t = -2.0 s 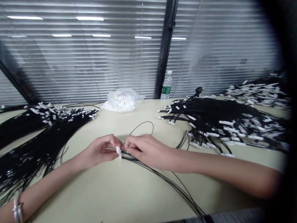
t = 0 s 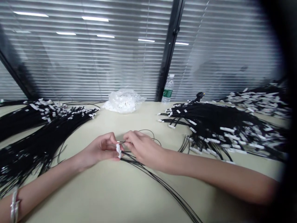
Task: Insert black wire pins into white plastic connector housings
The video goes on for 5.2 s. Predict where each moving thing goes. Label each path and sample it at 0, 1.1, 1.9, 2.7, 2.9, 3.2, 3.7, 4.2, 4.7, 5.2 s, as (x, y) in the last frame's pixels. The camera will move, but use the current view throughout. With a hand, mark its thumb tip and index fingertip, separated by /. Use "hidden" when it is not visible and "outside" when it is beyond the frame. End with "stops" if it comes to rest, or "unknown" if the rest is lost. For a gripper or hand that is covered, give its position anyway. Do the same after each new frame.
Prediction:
right hand: (128, 145)/(127, 145) (128, 146)/(130, 146) (127, 149)/(130, 148) (129, 149)/(131, 149) (132, 143)/(134, 140) (142, 122)/(149, 124) (138, 120)/(133, 120) (138, 126)/(136, 119) (135, 154)/(142, 159) (132, 148)/(136, 154)

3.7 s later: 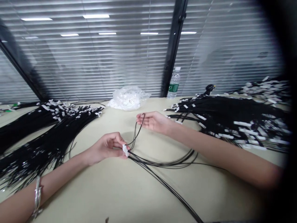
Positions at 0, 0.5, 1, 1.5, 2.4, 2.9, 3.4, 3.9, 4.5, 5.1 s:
right hand: (142, 117)/(138, 117) (143, 123)/(140, 116) (141, 151)/(147, 157) (137, 146)/(141, 151) (194, 67)/(191, 62) (137, 143)/(137, 142) (141, 139)/(140, 139) (142, 139)/(142, 142) (141, 139)/(142, 140) (139, 141)/(142, 142)

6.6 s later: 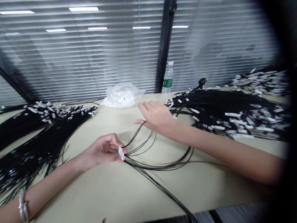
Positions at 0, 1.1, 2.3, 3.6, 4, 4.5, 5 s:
white plastic connectors with attached black wires: (122, 154) (121, 152) (121, 146) (121, 146) (122, 147) stops
left hand: (121, 157)/(117, 148) (119, 155)/(116, 148) (122, 148)/(119, 142) (123, 148)/(120, 141) (123, 148)/(120, 141) (124, 149)/(121, 143) (124, 153)/(121, 146)
right hand: (135, 123)/(143, 111) (103, 122)/(104, 125) (129, 141)/(130, 143) (130, 141)/(130, 141) (132, 139)/(133, 139) (131, 140)/(135, 140) (130, 144)/(133, 143)

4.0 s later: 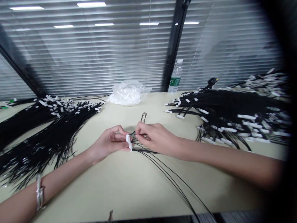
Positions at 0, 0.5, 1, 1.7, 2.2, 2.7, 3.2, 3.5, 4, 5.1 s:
white plastic connectors with attached black wires: (129, 142) (130, 143) (130, 144) (131, 151) (131, 154) (128, 142) stops
left hand: (130, 144)/(127, 137) (132, 145)/(128, 139) (131, 149)/(128, 142) (129, 155)/(126, 149) (129, 157)/(126, 153) (129, 145)/(125, 139) (128, 143)/(124, 137) stops
right hand: (139, 136)/(140, 135) (139, 136)/(142, 137) (137, 140)/(140, 140) (145, 125)/(146, 119) (135, 109)/(133, 120) (140, 114)/(136, 102) (142, 143)/(136, 141) (145, 146)/(132, 135) (208, 43)/(199, 41) (140, 133)/(139, 134)

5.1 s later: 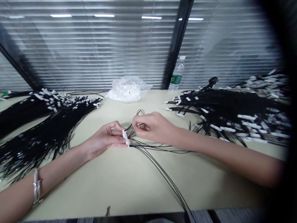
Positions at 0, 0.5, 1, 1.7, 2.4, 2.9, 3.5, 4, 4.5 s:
right hand: (139, 130)/(139, 131) (139, 129)/(138, 131) (136, 131)/(137, 133) (133, 137)/(136, 138) (139, 136)/(131, 135) unknown

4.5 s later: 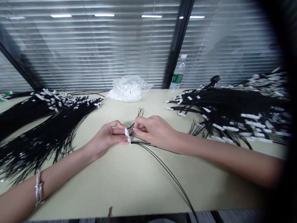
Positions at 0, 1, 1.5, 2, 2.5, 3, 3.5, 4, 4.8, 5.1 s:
white plastic connectors with attached black wires: (128, 136) (128, 137) (130, 144) (128, 135) (138, 131) (145, 143) (145, 143) (145, 143) (150, 151) (150, 152)
left hand: (129, 137)/(127, 130) (129, 141)/(127, 134) (130, 146)/(128, 142) (130, 140)/(126, 135) (140, 135)/(136, 129) (149, 145)/(142, 139) (145, 143)/(137, 134) (146, 143)/(138, 135) (150, 153)/(144, 143) (151, 153)/(145, 143)
right hand: (138, 130)/(140, 131) (136, 132)/(137, 135) (144, 117)/(147, 111) (147, 100)/(144, 102) (176, 138)/(166, 135) (161, 152)/(161, 156) (194, 117)/(185, 108) (215, 96)/(209, 78) (177, 149)/(176, 152) (176, 149)/(175, 151)

